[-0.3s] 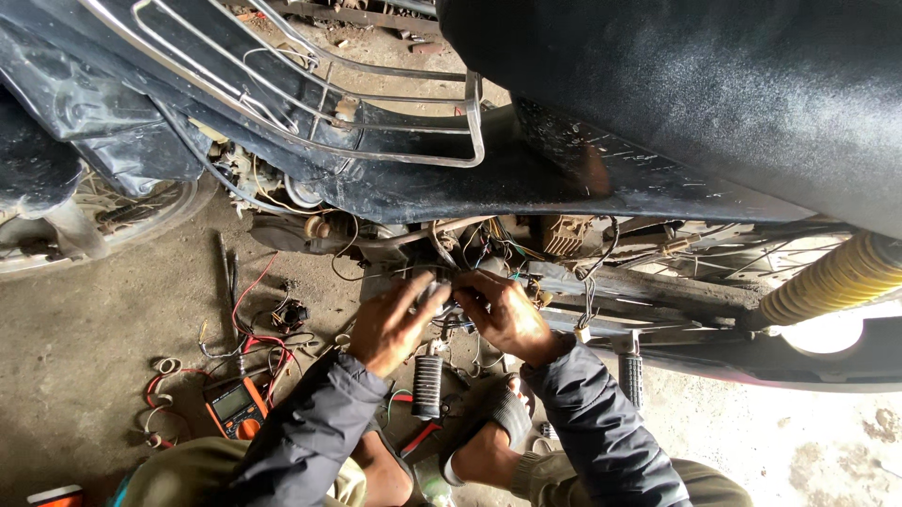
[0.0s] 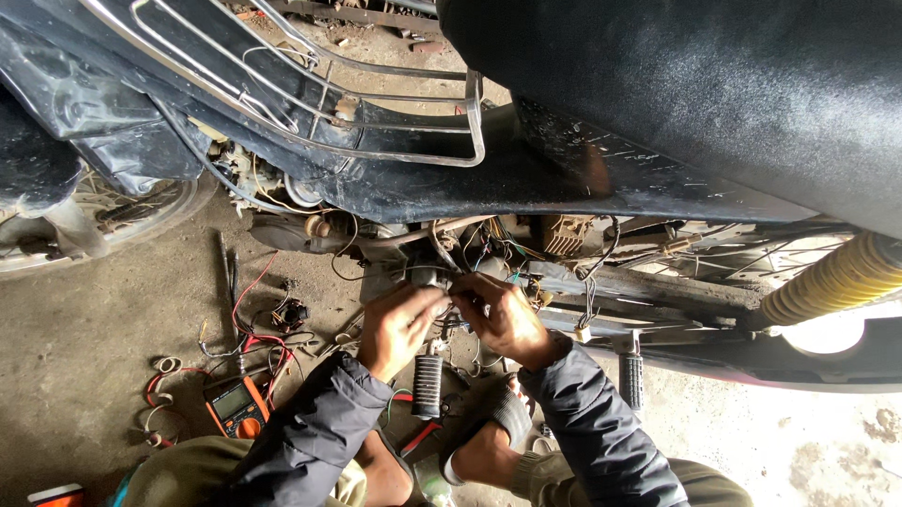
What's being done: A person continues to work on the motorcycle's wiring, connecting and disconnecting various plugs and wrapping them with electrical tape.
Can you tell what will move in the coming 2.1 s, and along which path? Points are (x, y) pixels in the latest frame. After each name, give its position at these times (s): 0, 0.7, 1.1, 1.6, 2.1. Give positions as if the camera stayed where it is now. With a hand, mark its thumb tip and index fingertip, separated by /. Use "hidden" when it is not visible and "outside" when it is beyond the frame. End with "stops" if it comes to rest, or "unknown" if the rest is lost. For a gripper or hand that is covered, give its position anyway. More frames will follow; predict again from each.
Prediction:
left hand: (445, 318)/(449, 301) (450, 304)/(450, 328) (450, 315)/(460, 286) (433, 305)/(441, 291) (452, 314)/(452, 301)
right hand: (454, 302)/(448, 295) (459, 318)/(456, 311) (463, 312)/(461, 304) stops

